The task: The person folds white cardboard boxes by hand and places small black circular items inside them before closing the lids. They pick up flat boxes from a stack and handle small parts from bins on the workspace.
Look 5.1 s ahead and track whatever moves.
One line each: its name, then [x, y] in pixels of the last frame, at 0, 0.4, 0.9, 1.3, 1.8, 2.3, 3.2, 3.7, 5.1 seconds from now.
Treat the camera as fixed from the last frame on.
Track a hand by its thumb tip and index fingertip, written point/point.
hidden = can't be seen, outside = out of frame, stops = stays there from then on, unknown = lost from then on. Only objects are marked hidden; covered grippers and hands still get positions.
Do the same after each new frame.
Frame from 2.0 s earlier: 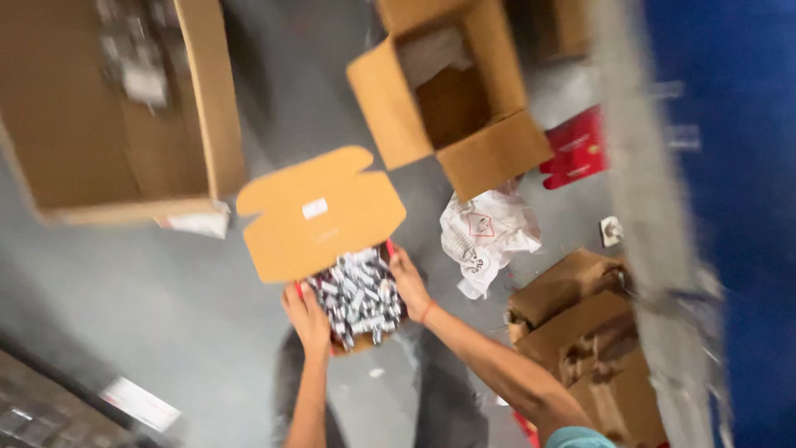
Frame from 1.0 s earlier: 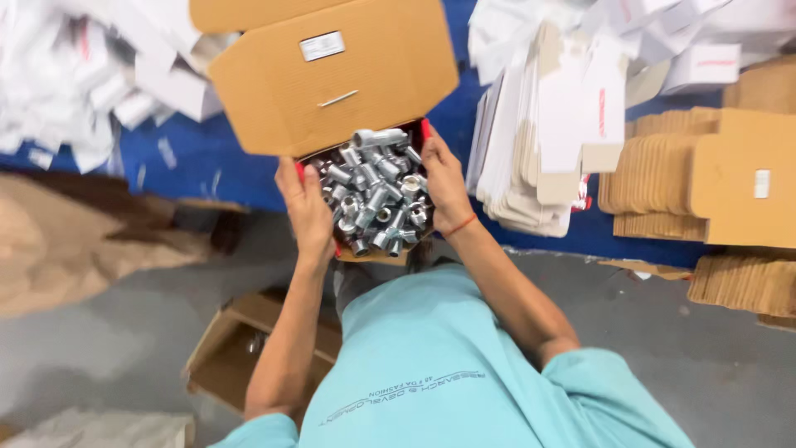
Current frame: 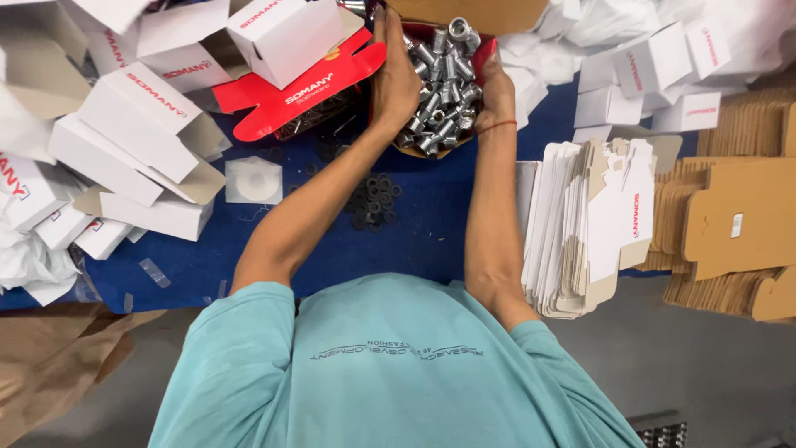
red cardboard box of metal fittings: [438, 87] [436, 91] [403, 91] stops
white folding carton: [619, 221] [619, 221] [619, 221] [619, 221] [619, 221] [619, 221] [513, 240] [468, 273] [433, 265]
left hand: [402, 52]/[388, 5] [401, 65]/[399, 60] [379, 333]/[377, 305] outside outside [353, 377]/[354, 364] [514, 402]/[517, 375] outside/[491, 396] [426, 381]/[425, 359]
right hand: [494, 52]/[475, 50] [500, 54]/[492, 52] [408, 170]/[415, 150] [207, 244]/[197, 221] [180, 284]/[169, 250] [616, 276]/[669, 272] [553, 382]/[627, 400] [519, 413]/[529, 446] [469, 342]/[493, 317]

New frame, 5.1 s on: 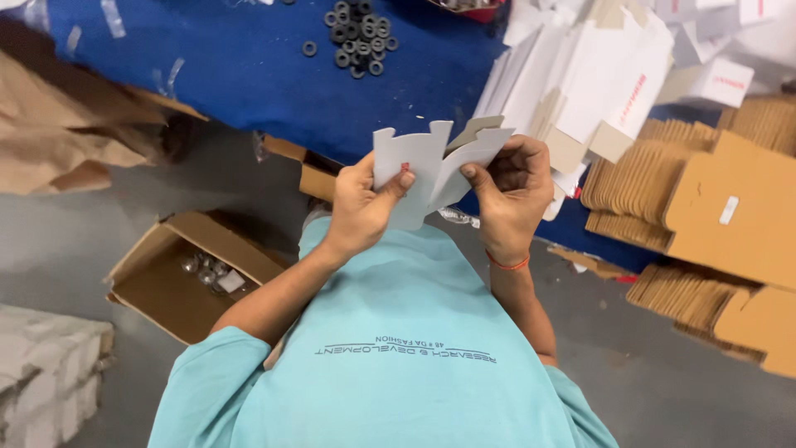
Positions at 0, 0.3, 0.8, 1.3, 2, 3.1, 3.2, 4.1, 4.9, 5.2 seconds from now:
white folding carton: [433, 168] [403, 131] [418, 104] [413, 96] [404, 103] [410, 123] [414, 123] [393, 102] [362, 137] [357, 135]
left hand: [412, 173]/[417, 157] [412, 177]/[384, 98] [419, 120]/[399, 57] [412, 118]/[400, 69] [420, 114]/[410, 72] [401, 118]/[404, 86] [394, 118]/[409, 89] [414, 162]/[369, 69] [385, 174]/[377, 124] [383, 172]/[375, 122]
right hand: [465, 161]/[498, 138] [420, 190]/[469, 111] [434, 134]/[454, 92] [431, 118]/[430, 119] [424, 115]/[424, 111] [440, 120]/[433, 93] [429, 120]/[433, 96] [441, 108]/[435, 111] [408, 156]/[428, 147] [392, 156]/[416, 142]

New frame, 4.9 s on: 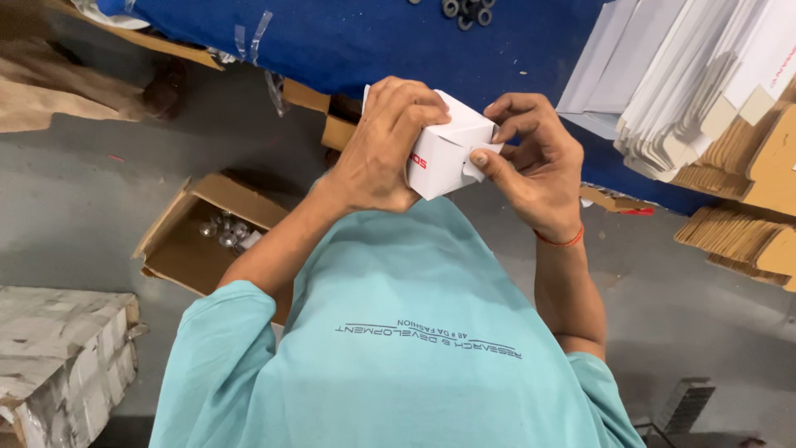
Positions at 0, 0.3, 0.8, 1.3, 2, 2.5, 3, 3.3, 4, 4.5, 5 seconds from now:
white folding carton: [442, 144] [437, 142] [436, 154] [449, 159] outside stops
white folding carton: [761, 62] [761, 62] [761, 62] [761, 62] [761, 62] outside [666, 258] [603, 141] [585, 150] [580, 183] [566, 144]
left hand: [441, 169]/[443, 119] [439, 167]/[443, 118] [447, 177]/[444, 120] [452, 192]/[467, 137] outside outside [616, 145]/[616, 15] [515, 125]/[519, 60] [496, 145]/[535, 76] [484, 263]/[536, 105] [490, 142]/[498, 143]
right hand: [473, 152]/[494, 142] [455, 153]/[483, 138] [462, 149]/[478, 136] [491, 135]/[501, 113] [732, 133]/outside [784, 54]/outside [476, 139]/[529, 68] [605, 135]/[710, 93] [559, 136]/[569, 144] [571, 187]/[587, 196] [580, 137]/[579, 126]

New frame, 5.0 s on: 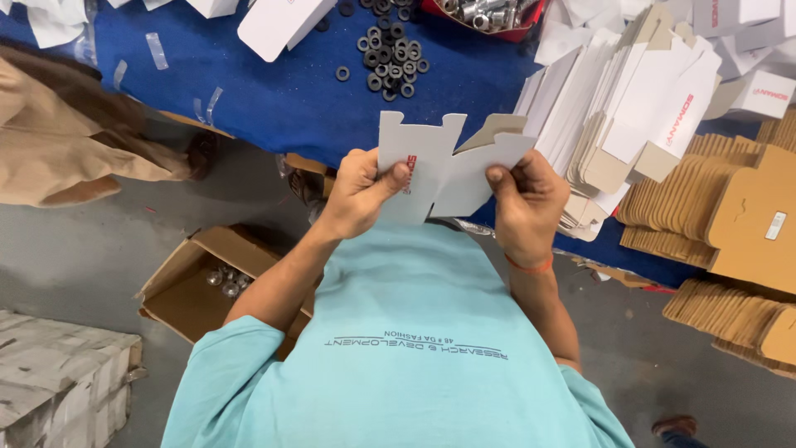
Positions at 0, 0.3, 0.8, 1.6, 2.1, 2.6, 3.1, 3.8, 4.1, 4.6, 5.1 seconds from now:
white folding carton: [445, 164] [447, 142] [426, 129] [407, 131] [401, 135] [411, 144] [421, 144] [420, 146] [417, 180] [420, 190] [416, 201]
left hand: [406, 169]/[421, 171] [418, 168]/[424, 131] [418, 159]/[399, 89] [404, 149]/[386, 97] [389, 126]/[384, 102] [409, 137]/[406, 108] [403, 133]/[415, 109] [428, 182]/[400, 111] [415, 199]/[414, 150] [414, 207]/[421, 163] [414, 215]/[421, 174]
right hand: [491, 165]/[491, 156] [449, 195]/[508, 121] [418, 163]/[451, 101] [411, 156]/[422, 150] [415, 141]/[444, 104] [418, 144]/[431, 111] [428, 135]/[431, 116] [455, 141]/[445, 149] [460, 187]/[442, 162] [446, 180]/[460, 169] [439, 205]/[451, 195]

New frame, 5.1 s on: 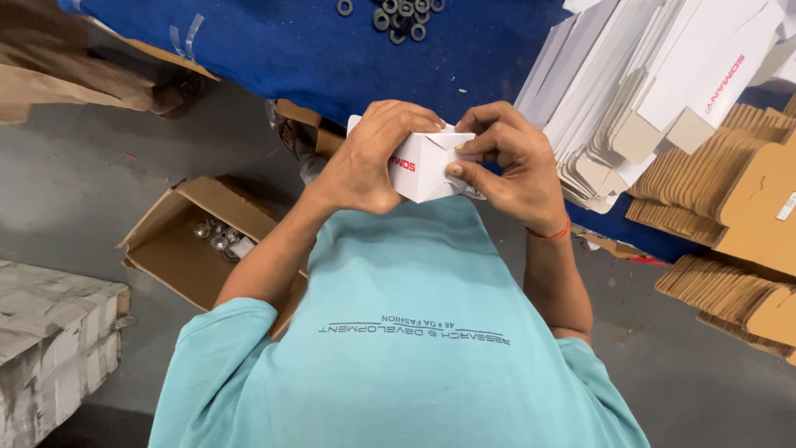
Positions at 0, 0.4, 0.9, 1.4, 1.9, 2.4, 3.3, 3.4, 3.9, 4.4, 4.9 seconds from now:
white folding carton: [427, 162] [426, 167] outside outside outside outside stops
white folding carton: [706, 68] [706, 68] [706, 68] [706, 68] [758, 83] [511, 130] [419, 199] [429, 206] [444, 224] [434, 203] [433, 120]
right hand: [449, 167]/[464, 156] [449, 170]/[471, 130] [448, 166]/[466, 116] [680, 88]/[745, 82] [730, 105]/[765, 117] [528, 158]/[572, 159] [432, 177]/[459, 169] [447, 183]/[470, 182] [469, 231]/[482, 203] [458, 246]/[452, 213] [441, 145]/[453, 97]

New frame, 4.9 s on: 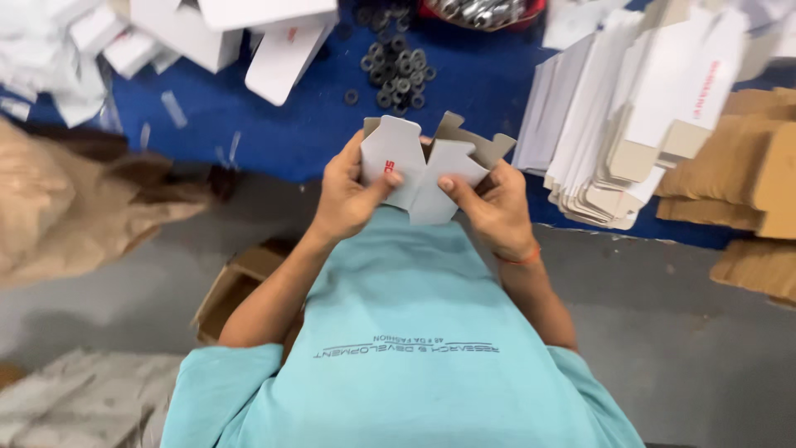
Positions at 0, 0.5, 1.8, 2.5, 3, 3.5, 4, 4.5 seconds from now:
white folding carton: [425, 168] [414, 150] [394, 130] [382, 133] [388, 143] [379, 145] [389, 151] [374, 142]
left hand: [400, 181]/[398, 138] [391, 142]/[378, 100] [402, 143]/[387, 103] [380, 136]/[373, 107] [374, 148]/[378, 106] [382, 140]/[386, 117] [377, 141]/[399, 121] [409, 178]/[369, 108]
right hand: [438, 185]/[441, 142] [440, 174]/[436, 165] [408, 143]/[416, 143] [395, 141]/[402, 136] [409, 143]/[412, 105] [411, 153]/[407, 109] [407, 139]/[401, 124] [439, 142]/[422, 128]

